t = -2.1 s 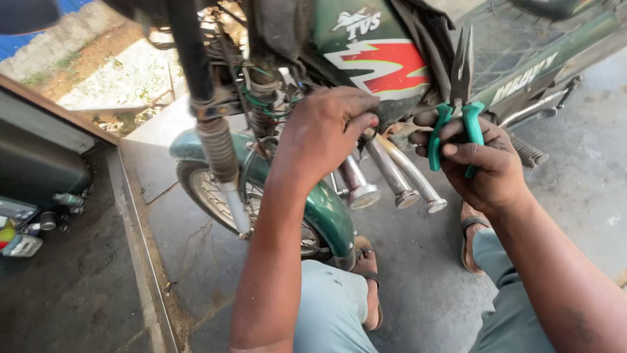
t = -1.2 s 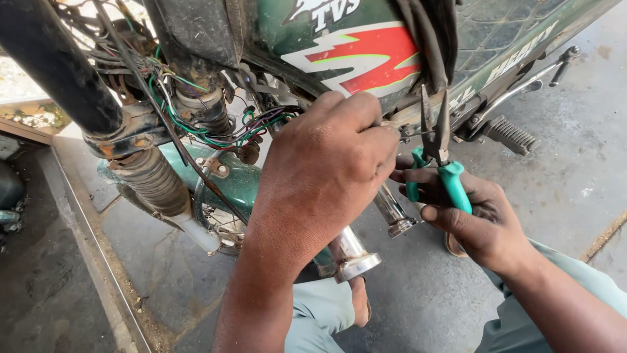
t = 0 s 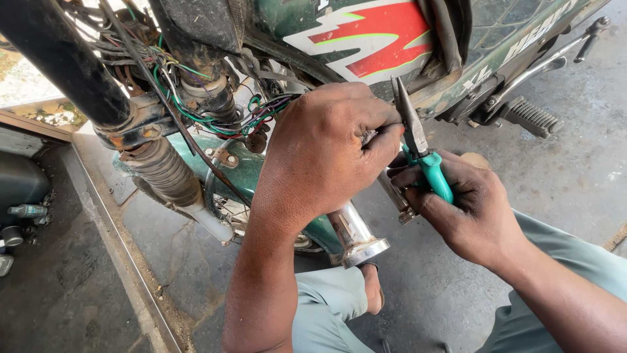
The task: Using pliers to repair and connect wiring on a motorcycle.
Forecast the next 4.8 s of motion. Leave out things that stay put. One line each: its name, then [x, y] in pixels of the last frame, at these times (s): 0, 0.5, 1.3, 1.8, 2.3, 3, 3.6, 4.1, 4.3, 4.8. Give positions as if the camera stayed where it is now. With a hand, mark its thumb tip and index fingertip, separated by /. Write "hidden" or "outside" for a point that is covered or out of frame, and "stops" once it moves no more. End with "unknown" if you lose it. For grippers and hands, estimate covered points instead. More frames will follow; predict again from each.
needle-nose pliers with teal handles: [419, 152] [421, 151] [432, 160] [417, 144] [416, 141] [422, 137] [415, 142] stops
left hand: [399, 129]/[391, 123] [399, 132]/[396, 127] [385, 123]/[380, 123] [388, 125]/[383, 128] [390, 122]/[385, 121] [398, 126]/[393, 119] [393, 124]/[385, 122] [391, 127]/[384, 126] [393, 128]/[385, 127] [391, 128]/[379, 131]
right hand: [413, 195]/[403, 185] [436, 208]/[409, 204] [427, 205]/[411, 177] [424, 196]/[400, 184] [414, 187]/[396, 172] [418, 187]/[403, 174] [415, 185]/[401, 172] [424, 187]/[404, 181] [419, 188]/[401, 191] [419, 193]/[405, 195]

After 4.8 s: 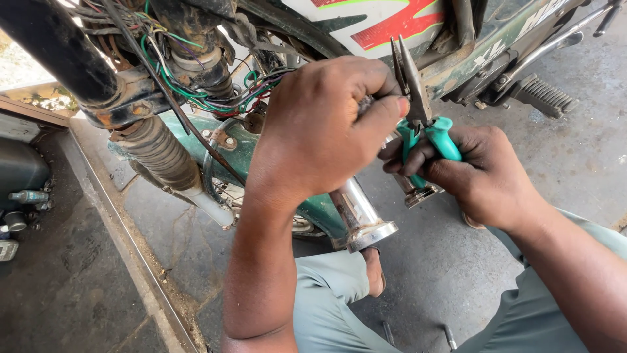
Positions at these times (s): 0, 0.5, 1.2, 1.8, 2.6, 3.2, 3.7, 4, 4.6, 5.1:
needle-nose pliers with teal handles: [421, 120] [413, 137] [528, 83] [425, 139] [422, 132] [412, 143] [415, 143] [416, 145] [578, 80] [580, 63]
bundle of thin multicolored wires: [269, 80] [275, 79] [263, 80] [264, 76] [267, 78] [261, 87] [263, 88] [264, 88] [244, 90] [239, 86]
left hand: [401, 101]/[388, 105] [398, 122]/[374, 125] [397, 126]/[389, 114] [387, 114]/[378, 107] [394, 118]/[379, 110] [391, 123]/[378, 127] [392, 130]/[384, 126] [388, 129]/[375, 131] [344, 133]/[332, 135] [377, 120]/[372, 99]
right hand: [428, 174]/[413, 176] [422, 187]/[406, 190] [505, 132]/[486, 97] [444, 183]/[423, 161] [431, 177]/[422, 170] [425, 194]/[415, 203] [441, 201]/[425, 205] [438, 209]/[417, 205] [560, 113]/[562, 92] [543, 121]/[526, 99]

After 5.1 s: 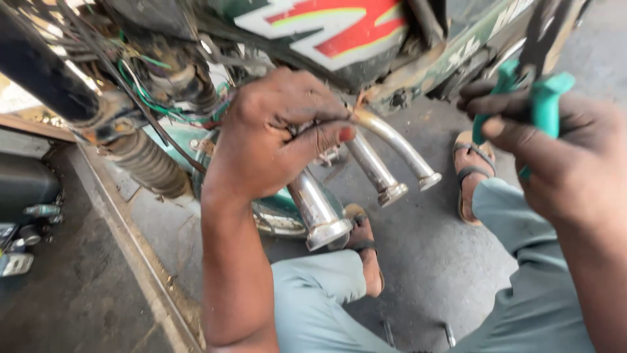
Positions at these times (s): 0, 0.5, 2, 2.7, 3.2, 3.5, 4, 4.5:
needle-nose pliers with teal handles: [529, 78] [522, 94] [419, 84] [433, 75] [421, 71] [424, 119] [496, 69] [397, 125]
bundle of thin multicolored wires: [221, 106] [187, 114] [241, 104] [241, 109] [240, 109] [242, 104] [247, 99] [245, 104]
left hand: [349, 133]/[344, 114] [335, 120]/[322, 85] [352, 113]/[346, 110] [354, 119]/[348, 110] [361, 105]/[355, 107] [366, 94]/[357, 87] [372, 101]/[367, 100] [367, 93]/[359, 92]
right hand: [502, 130]/[486, 110] [490, 142]/[480, 129] [400, 140]/[390, 119] [394, 108]/[400, 84] [381, 101]/[395, 96] [376, 137]/[386, 124] [450, 124]/[441, 95] [393, 171]/[382, 145]

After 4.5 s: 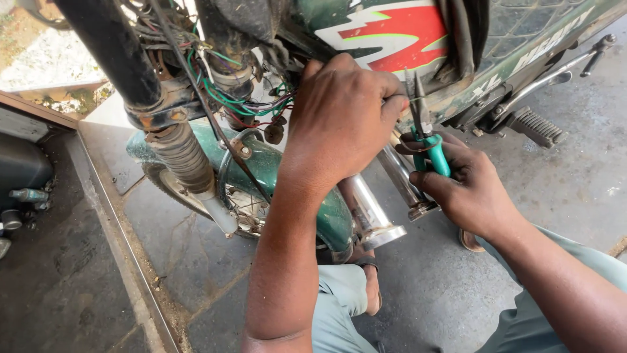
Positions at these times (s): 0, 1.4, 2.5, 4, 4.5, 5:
needle-nose pliers with teal handles: [425, 135] [426, 124] [421, 126] [426, 121] [423, 126] [428, 122]
right hand: [418, 180]/[407, 153] [426, 167]/[412, 161] [421, 167]/[408, 157] [436, 160]/[420, 153] [426, 170]/[411, 162] [435, 160]/[421, 157]

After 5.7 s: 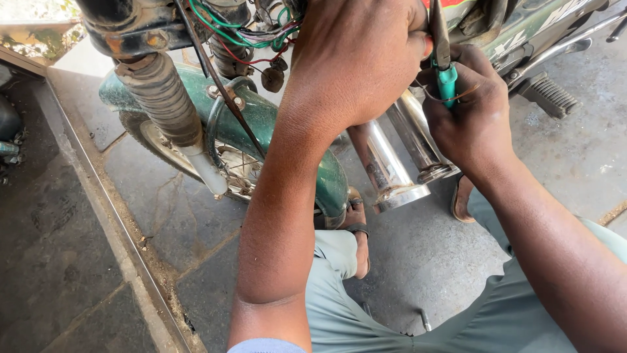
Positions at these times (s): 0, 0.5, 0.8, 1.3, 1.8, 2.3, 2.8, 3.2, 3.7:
needle-nose pliers with teal handles: [443, 63] [446, 69] [448, 67] [454, 71] [444, 84] [448, 81] [453, 79] outside outside
bundle of thin multicolored wires: [284, 29] [281, 31] [279, 28] [279, 26] [287, 18] [294, 14] [293, 17] [272, 20] [274, 19]
left hand: [428, 39]/[401, 51] [429, 44]/[408, 53] [427, 43]/[410, 55] [426, 48]/[405, 57] [432, 59]/[403, 75] [440, 60]/[424, 63] [434, 57]/[418, 62] [407, 50]/[389, 58] [436, 40]/[419, 43]
right hand: [439, 96]/[424, 80] [445, 116]/[428, 103] [441, 115]/[427, 107] [440, 122]/[433, 110] [446, 141]/[427, 133] [465, 150]/[442, 133] [455, 149]/[444, 128] outside outside/[618, 10]

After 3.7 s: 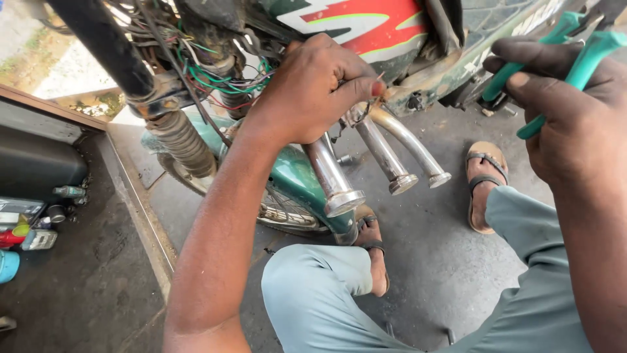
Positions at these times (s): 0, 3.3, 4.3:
needle-nose pliers with teal handles: [578, 44] [326, 25] outside
bundle of thin multicolored wires: [263, 80] [294, 92] [294, 92]
thin green wire: [204, 48] [170, 48] [141, 59]
left hand: [376, 84]/[369, 86] [159, 37]/[157, 30] [115, 49]/[130, 46]
right hand: [522, 80]/[507, 50] [307, 65]/[300, 44] [301, 44]/[318, 42]

